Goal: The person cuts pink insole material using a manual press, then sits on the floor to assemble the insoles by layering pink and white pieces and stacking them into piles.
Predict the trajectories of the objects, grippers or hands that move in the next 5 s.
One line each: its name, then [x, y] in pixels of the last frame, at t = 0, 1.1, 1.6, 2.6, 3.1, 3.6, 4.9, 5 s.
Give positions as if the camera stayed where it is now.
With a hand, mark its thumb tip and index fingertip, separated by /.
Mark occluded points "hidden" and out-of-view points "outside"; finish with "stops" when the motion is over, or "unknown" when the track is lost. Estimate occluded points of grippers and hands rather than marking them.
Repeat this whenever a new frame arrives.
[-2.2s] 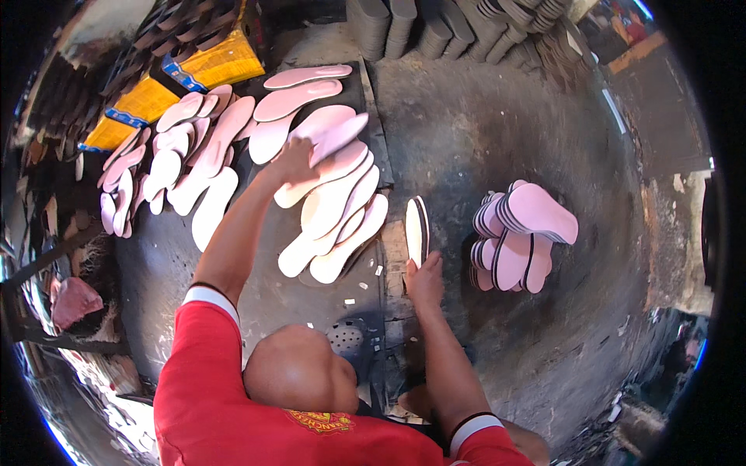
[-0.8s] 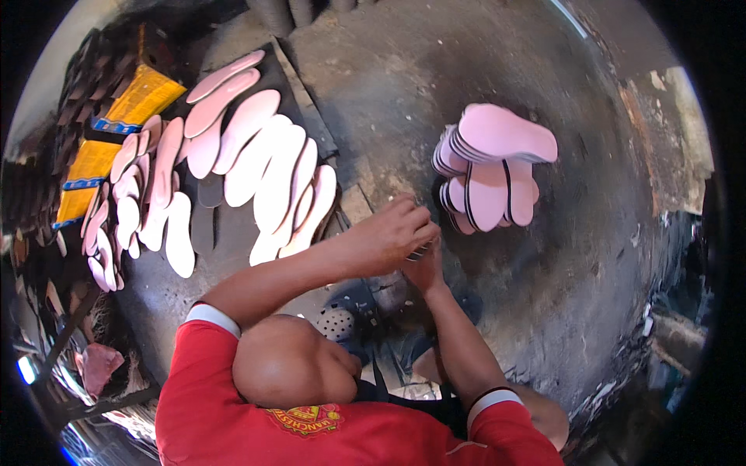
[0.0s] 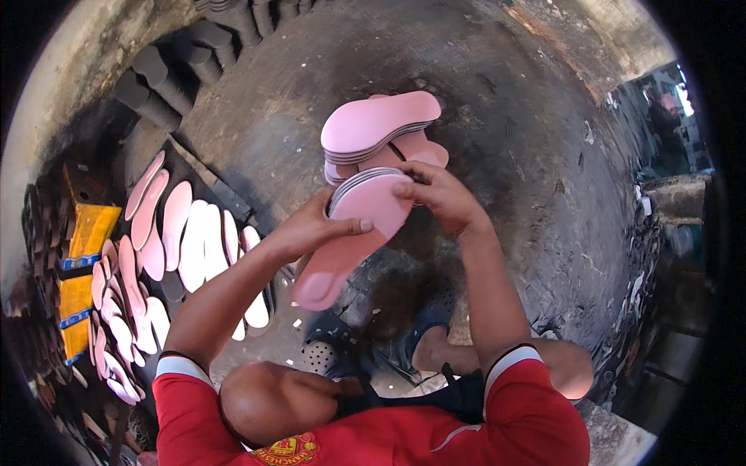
stack of pink insoles: [353, 233] [391, 171] stops
stack of pink insoles: [227, 245] [225, 255] [285, 266] [254, 222] [280, 312] [282, 257] [311, 261] [321, 265]
stack of pink insoles: [254, 280] [254, 280] [246, 295] [294, 286] [230, 272] [224, 286] stops
left hand: [366, 225]/[348, 197] [256, 208]/[222, 198] [296, 294]/[266, 259] [289, 312]/[271, 273] [244, 297]/[221, 262] [205, 254]/[192, 240] [287, 254]/[292, 246] [308, 276]/[301, 250]
right hand: [401, 185]/[394, 170] [501, 120]/[496, 126] [306, 277]/[285, 239] [273, 274]/[270, 218] [315, 314]/[282, 299] [305, 270]/[302, 247] [331, 270]/[328, 237] [346, 274]/[343, 244]

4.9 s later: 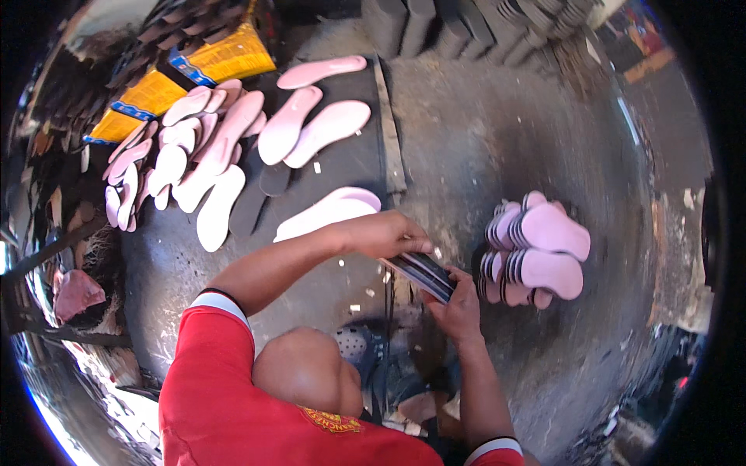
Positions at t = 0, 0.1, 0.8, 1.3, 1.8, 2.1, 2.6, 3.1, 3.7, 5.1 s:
stack of pink insoles: [422, 275] [422, 283] [429, 283] [596, 264] [578, 261] [578, 261] [578, 261] [578, 261] [576, 255] [580, 263]
stack of pink insoles: [329, 213] [329, 213] [329, 213] [329, 213] [329, 213] [354, 249] [400, 251] [437, 280] [535, 230] [556, 249]
stack of pink insoles: hidden hidden hidden hidden hidden hidden hidden [368, 81] [368, 81] [361, 141]
stack of pink insoles: [289, 123] [289, 123] [289, 123] [289, 123] [289, 123] [289, 123] [289, 123] [289, 123] [289, 123] [301, 194]
left hand: [421, 258]/[421, 252] [413, 285]/[423, 261] [410, 286]/[429, 259] [344, 147]/[340, 103] [309, 241]/[295, 195] [347, 274]/[337, 231] [369, 260]/[378, 204] [420, 291]/[449, 264] [519, 240]/[505, 214] [353, 184]/[358, 158]
right hand: [425, 293]/[450, 269] [428, 303]/[450, 282] [426, 299]/[456, 286] [607, 255]/[588, 259] [535, 241]/[542, 240] [350, 286]/[369, 247] [405, 280]/[430, 263] [416, 293]/[445, 277] [591, 250]/[614, 236] [420, 236]/[436, 206]

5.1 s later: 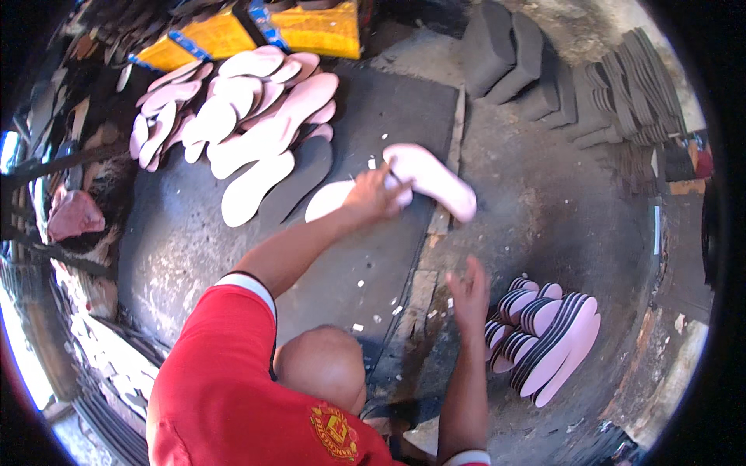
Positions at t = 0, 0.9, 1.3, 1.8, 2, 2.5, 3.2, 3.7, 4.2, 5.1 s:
stack of pink insoles: [431, 181] [436, 302] [441, 297] [444, 296] [443, 295] [440, 289] [447, 291] [463, 300] [455, 278] [582, 341]
stack of pink insoles: [344, 198] [339, 266] [347, 238] [357, 240] [356, 237] [347, 236] [357, 235] [361, 245] [348, 231] [549, 363]
left hand: [398, 206]/[412, 182] [328, 295]/[328, 255] [296, 196]/[286, 170] [340, 257]/[350, 249] [335, 250]/[346, 243] [301, 124]/[278, 103] [356, 265]/[329, 238] [359, 266]/[349, 246] [321, 255]/[313, 236] [555, 361]/[558, 327]
right hand: [443, 281]/[468, 259] [438, 308]/[464, 301] [432, 306]/[463, 300] [435, 307]/[464, 302] [434, 307]/[464, 302] [431, 307]/[463, 303] [434, 306]/[463, 304] [448, 306]/[474, 308] [459, 299]/[484, 287] [580, 375]/[580, 350]

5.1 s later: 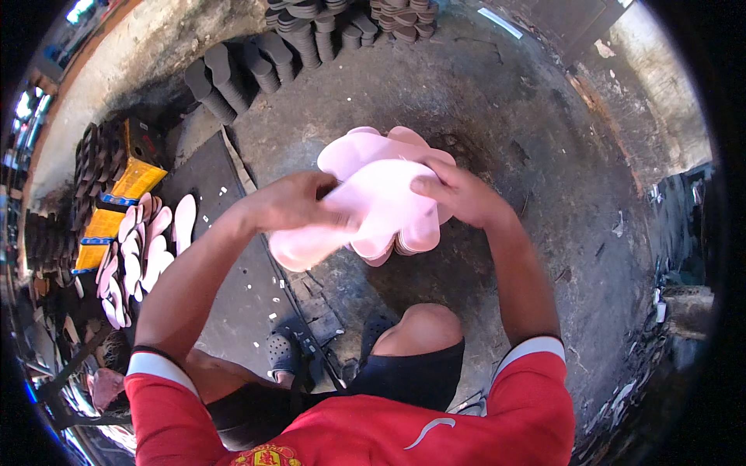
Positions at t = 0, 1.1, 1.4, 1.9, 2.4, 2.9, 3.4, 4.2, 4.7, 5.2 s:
stack of pink insoles: [356, 212] [409, 210] stops
stack of pink insoles: [184, 221] [196, 219] [221, 228] [189, 273] [219, 233] [209, 232] [207, 246] [241, 226] [231, 220] [197, 228]
stack of pink insoles: [170, 284] [170, 284] [170, 284] [170, 284] [170, 284] [170, 284] [170, 284] [198, 307] [196, 294] [197, 297]
left hand: [347, 206]/[339, 182] [212, 249]/[190, 233] [229, 268]/[207, 248] [191, 287]/[170, 263] [161, 263]/[138, 239] [215, 286]/[205, 260] [179, 317]/[162, 293] [204, 297]/[177, 283] [205, 294]/[181, 275] [194, 240]/[175, 219]
right hand: [411, 186]/[403, 170] [222, 241]/[230, 222] [224, 247]/[234, 243] [198, 275]/[196, 257] [223, 243]/[235, 237] [217, 241]/[227, 238] [208, 283]/[207, 262] [250, 246]/[264, 231] [234, 232]/[251, 217] [209, 242]/[220, 213]

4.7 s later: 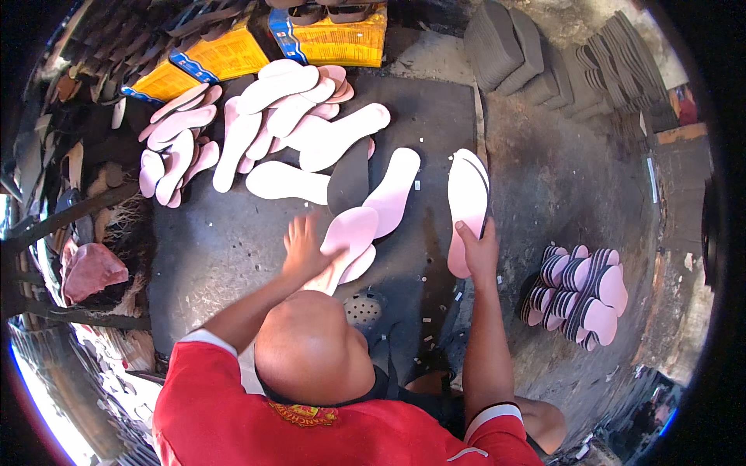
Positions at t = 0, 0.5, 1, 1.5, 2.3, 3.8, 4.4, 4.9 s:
stack of pink insoles: [467, 207] [428, 187] [470, 207] [486, 244] [609, 256] [617, 309] stops
stack of pink insoles: [344, 248] [343, 253] [343, 253] [343, 253] [343, 253] [384, 196] [407, 230] [420, 234]
left hand: [338, 245]/[314, 201] [381, 181]/[383, 141] [416, 203]/[429, 198] [472, 246]/[504, 228] [478, 168]/[490, 102] [349, 192]/[358, 195] [400, 261]/[395, 203] [405, 244]/[431, 212]
right hand: [458, 221]/[472, 212] [429, 212]/[451, 186] [467, 223]/[459, 216] [461, 257]/[492, 243] [602, 278]/[607, 269] [384, 223]/[392, 199] [383, 253]/[402, 217] [412, 250]/[434, 228]

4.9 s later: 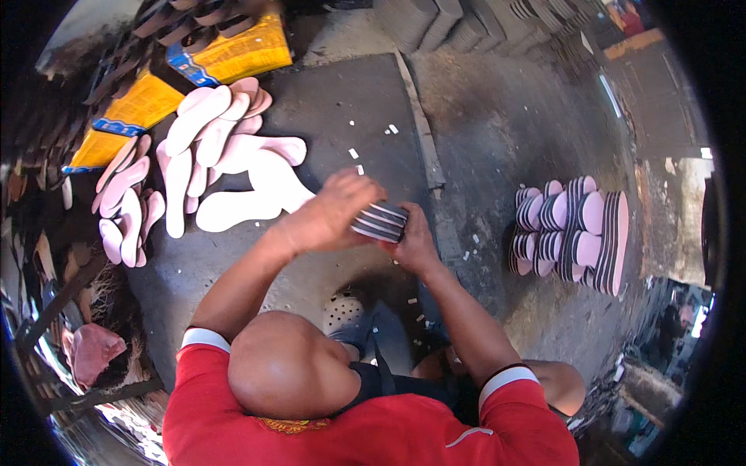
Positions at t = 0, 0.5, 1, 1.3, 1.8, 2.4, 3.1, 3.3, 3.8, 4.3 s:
stack of pink insoles: [612, 242] [612, 242] [607, 243] [592, 225] [619, 246] stops
stack of pink insoles: [380, 221] [392, 201] [611, 225] [589, 222] [600, 239] stops
stack of pink insoles: [280, 181] [280, 181] [280, 181] [280, 181] [280, 181] [237, 203] [314, 206] [337, 238] [298, 151] [380, 213]
pink insole: [237, 210] [237, 210] [237, 210] [237, 210] [237, 210] [224, 255] [227, 244] stops
left hand: [369, 235]/[386, 196] [370, 216]/[383, 177] [600, 215]/[582, 201] [579, 211]/[555, 199] [357, 155]/[325, 140] [213, 239]/[207, 231] [269, 125]/[247, 101] [300, 164]/[276, 129] [308, 167]/[300, 164] [375, 241]/[368, 170]
right hand: [381, 237]/[398, 209] [397, 213]/[406, 189] [623, 229]/[613, 236] [600, 230]/[587, 233] [620, 185]/[620, 169] [255, 232]/[252, 205] [331, 239]/[348, 212] [378, 248]/[385, 226] [308, 190]/[329, 154] [370, 230]/[386, 188]

